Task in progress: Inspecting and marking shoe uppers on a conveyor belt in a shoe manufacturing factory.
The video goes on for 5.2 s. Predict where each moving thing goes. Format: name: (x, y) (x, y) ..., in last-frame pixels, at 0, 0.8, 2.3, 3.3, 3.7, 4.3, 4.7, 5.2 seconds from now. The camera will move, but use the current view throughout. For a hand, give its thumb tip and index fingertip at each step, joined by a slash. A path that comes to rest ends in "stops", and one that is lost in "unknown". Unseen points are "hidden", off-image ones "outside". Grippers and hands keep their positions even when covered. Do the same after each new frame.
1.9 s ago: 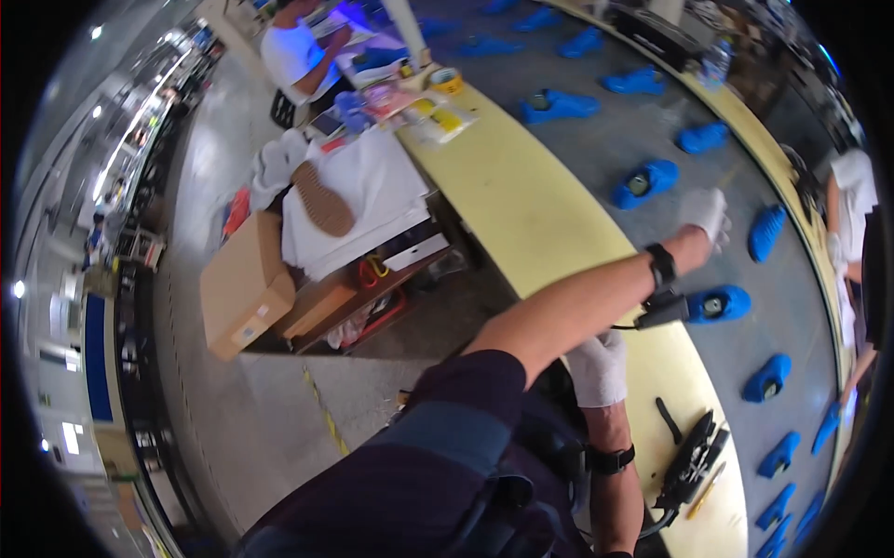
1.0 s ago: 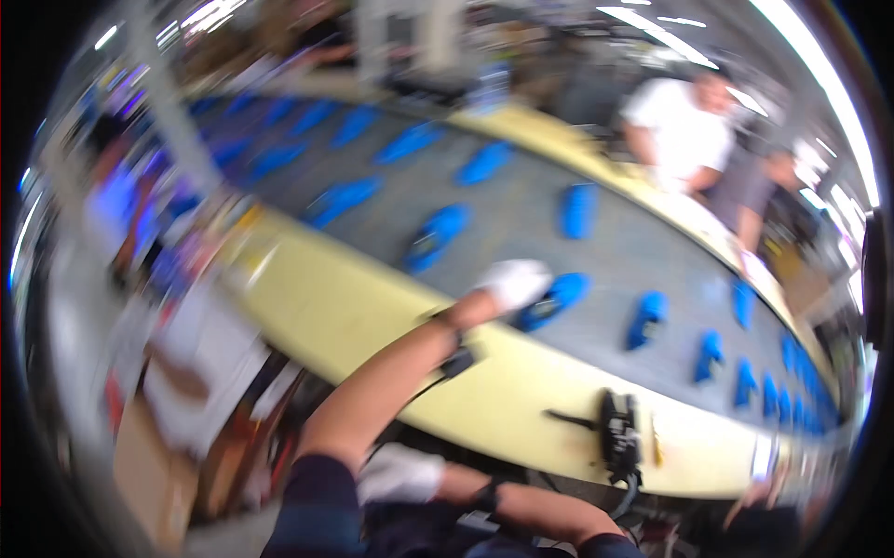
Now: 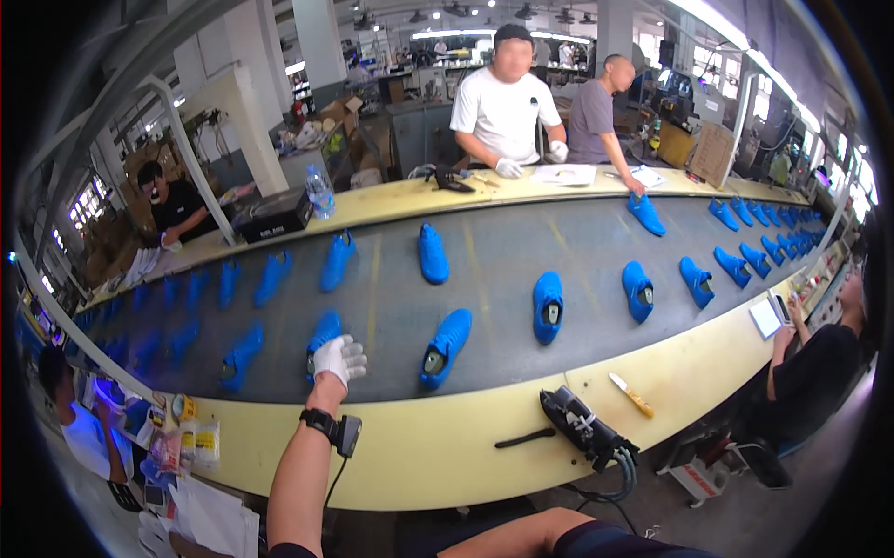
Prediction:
left hand: (342, 338)/(349, 339) (378, 368)/(383, 368) (393, 403)/(396, 395) (401, 440)/(387, 417) (400, 440)/(388, 417) (401, 438)/(388, 415) (398, 442)/(388, 420) (388, 389)/(363, 368)
right hand: outside outside (377, 509)/(382, 514) (464, 473)/(457, 452) (466, 473)/(459, 451) (463, 470)/(457, 451) (469, 476)/(462, 457) (459, 476)/(455, 457)

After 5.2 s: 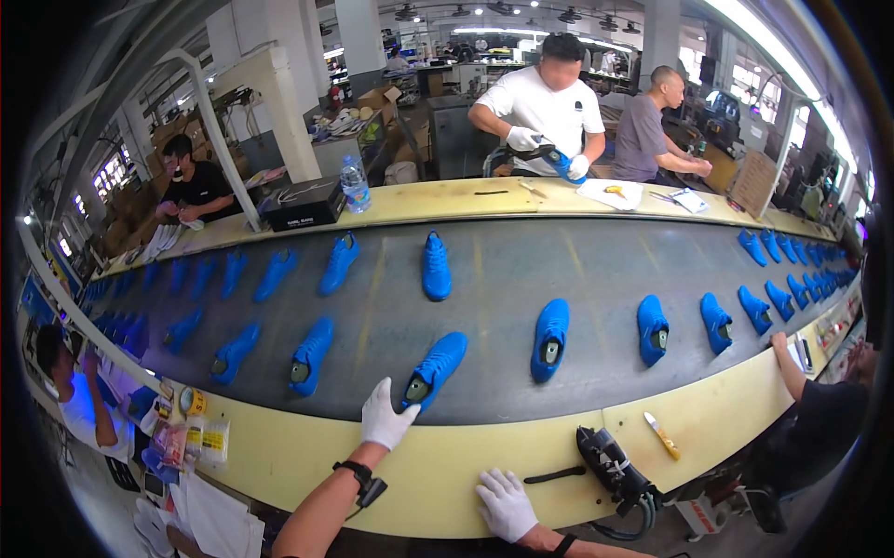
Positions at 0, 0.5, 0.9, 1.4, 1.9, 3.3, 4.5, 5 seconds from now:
blue shoe upper on a last: (434, 370) (442, 361) (452, 409) (471, 465) (471, 461) (478, 454) (478, 462) (486, 476)
black handheld iron with hoses: (613, 467) (613, 467) (613, 467) (613, 467) (613, 467) (613, 467) (613, 467) (586, 464)
left hand: (416, 409)/(390, 384) (442, 405)/(426, 375) (460, 429)/(443, 413) (477, 484)/(461, 468) (473, 480)/(466, 470) (491, 480)/(467, 456) (490, 479)/(467, 460) (480, 493)/(477, 479)
right hand: (482, 506)/(481, 488) (490, 504)/(484, 488) (497, 498)/(495, 481) (469, 481)/(462, 464) (481, 475)/(475, 468) (484, 477)/(485, 460) (549, 449)/(552, 433) (580, 453)/(595, 442)

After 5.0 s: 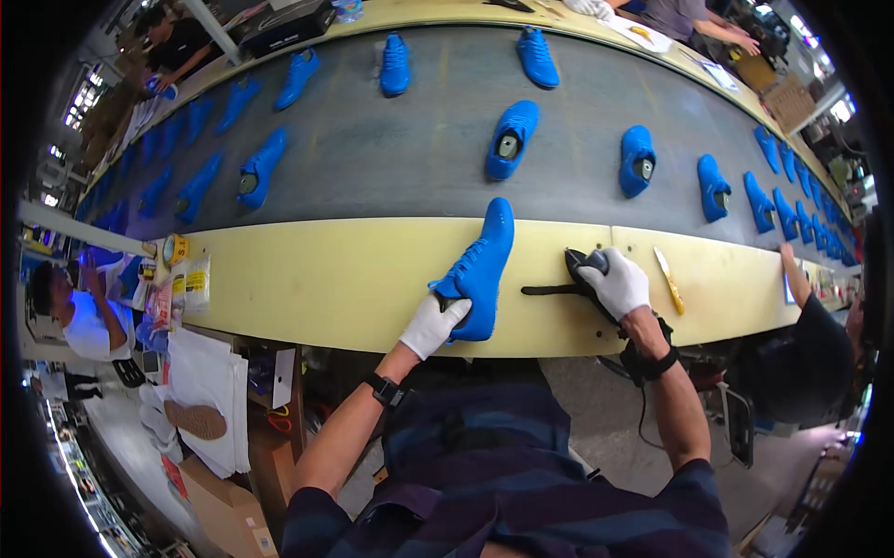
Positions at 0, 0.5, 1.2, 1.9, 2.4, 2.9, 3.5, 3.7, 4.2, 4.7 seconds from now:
blue shoe upper on a last: (478, 272) (480, 272) (490, 268) (536, 280) (487, 269) (490, 272) (463, 262) (462, 256) (465, 257) (342, 159)
black handheld iron with hoses: (592, 279) (504, 262) (553, 293) (594, 266) (604, 272) (607, 273) (607, 280) (593, 271) (538, 265) (583, 266)
left hand: (470, 300)/(467, 286) (472, 308)/(470, 288) (482, 299)/(473, 281) (515, 311)/(520, 275) (489, 306)/(464, 272) (500, 291)/(468, 296) (436, 231)/(475, 253) (435, 229)/(479, 240) (432, 238)/(478, 249) (307, 178)/(335, 174)
right hand: (583, 269)/(600, 261) (489, 280)/(508, 273) (557, 283)/(575, 280) (587, 236)/(605, 239) (597, 247)/(607, 240) (597, 250)/(607, 242) (594, 251)/(609, 248) (590, 273)/(607, 264) (541, 276)/(567, 263) (592, 257)/(598, 246)

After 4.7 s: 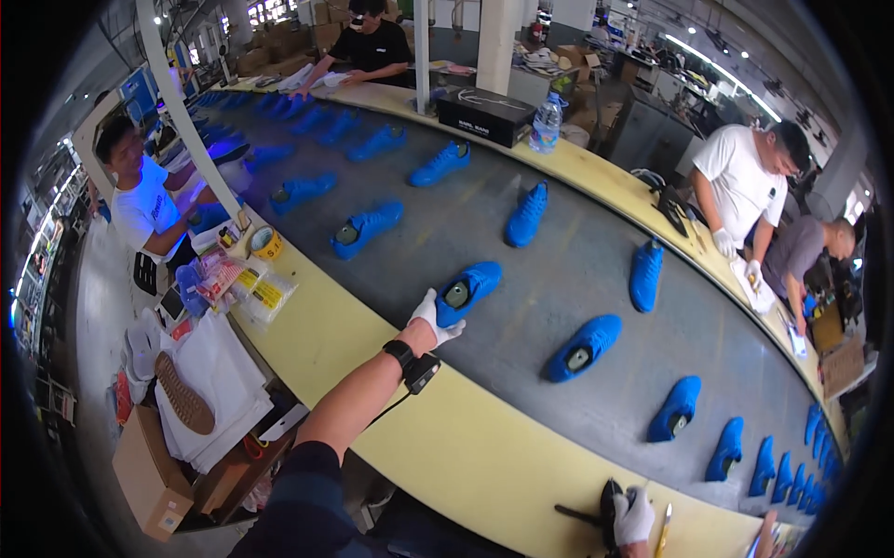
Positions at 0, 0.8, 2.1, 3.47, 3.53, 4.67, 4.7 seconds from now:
blue shoe upper on a last: (468, 292) (451, 277) (451, 277) (451, 277) (451, 277) (419, 295) (419, 294)
left hand: (429, 288)/(454, 301) (480, 348)/(461, 339) (514, 453)/(519, 419) (426, 445)/(423, 413) (414, 440)/(408, 407) stops
right hand: (620, 499)/(630, 492) (617, 496)/(630, 490) (620, 472)/(634, 462) (485, 331)/(472, 297) (465, 293)/(450, 255) (429, 309)/(427, 262) (429, 308)/(427, 261)

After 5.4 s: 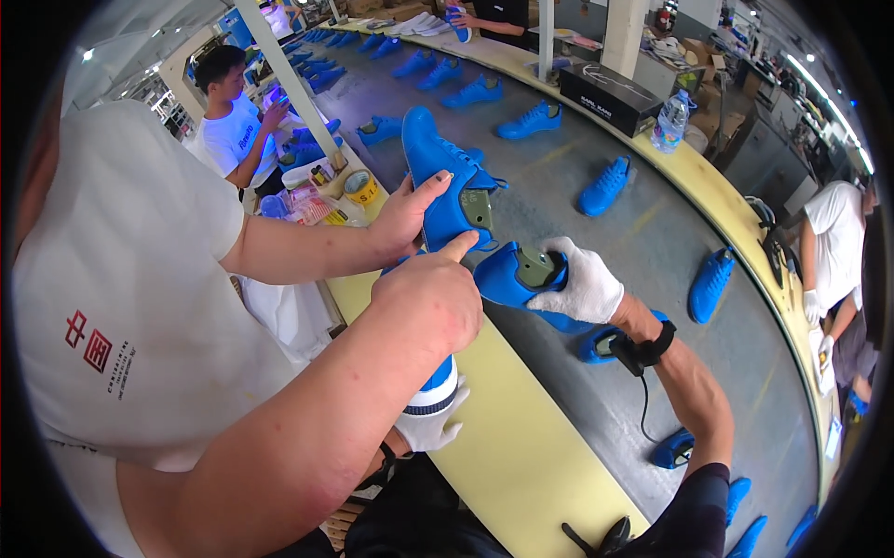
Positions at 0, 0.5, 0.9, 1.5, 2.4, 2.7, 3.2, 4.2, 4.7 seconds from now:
blue shoe upper on a last: (525, 282) (525, 269) (548, 266) (631, 322) (622, 324) (622, 324) (622, 324) (598, 487) (544, 474)
left hand: (454, 425)/(461, 388) (456, 392)/(484, 343) (436, 364)/(505, 339) (476, 393)/(515, 396) (621, 231)/(625, 214) (603, 180)/(607, 168) (615, 206)/(622, 194) (611, 464)/(614, 488) (548, 490)/(545, 474)
right hand: (532, 308)/(546, 250) (536, 284)/(535, 249) (541, 283)/(532, 248) (602, 314)/(593, 313) (582, 425)/(576, 419) (563, 480)/(560, 472) (557, 513)/(558, 502) outside/(539, 556) outside

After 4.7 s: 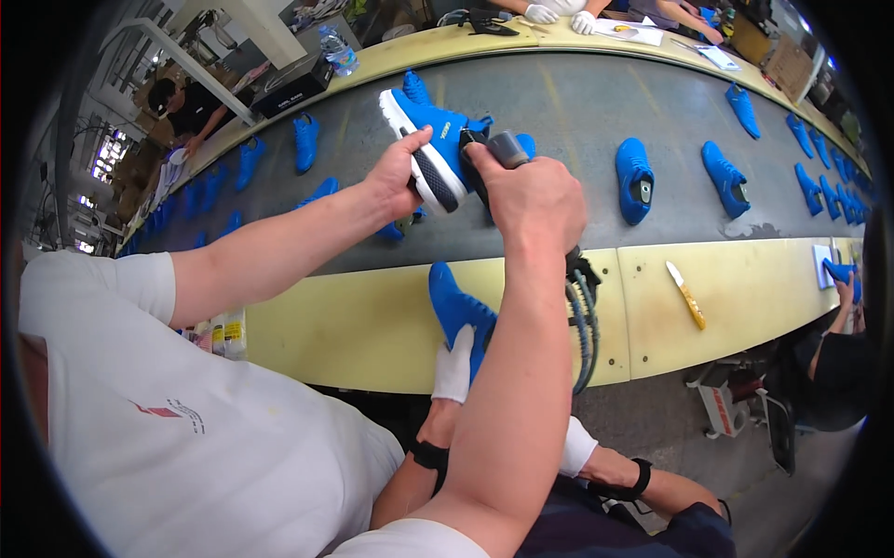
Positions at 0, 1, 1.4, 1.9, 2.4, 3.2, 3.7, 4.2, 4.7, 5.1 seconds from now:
blue shoe upper on a last: (462, 315) (463, 315) (459, 311) (457, 314) (457, 316) (451, 308) (471, 330) (477, 342) (489, 309) (496, 307)
black handheld iron with hoses: (496, 167) (496, 167) (496, 167) (496, 167) (496, 167) (496, 167) (496, 167) (496, 167) (594, 329) (530, 381)
left hand: (468, 318)/(471, 315) (490, 341)/(484, 351) (551, 306)/(516, 292) (530, 255)/(503, 233) (492, 202)/(490, 210) (519, 234)/(483, 212) (630, 309)/(627, 299) (524, 271)/(520, 248) (470, 292)/(502, 304) (494, 296)/(511, 308)
right hand: (521, 423)/(517, 410) (525, 389)/(520, 376) (523, 435)/(522, 422) (521, 445)/(520, 431) (525, 440)/(523, 423) (531, 437)/(525, 419) (549, 436)/(534, 410) (611, 287)/(626, 260) (588, 322)/(607, 304) (551, 372)/(571, 349)

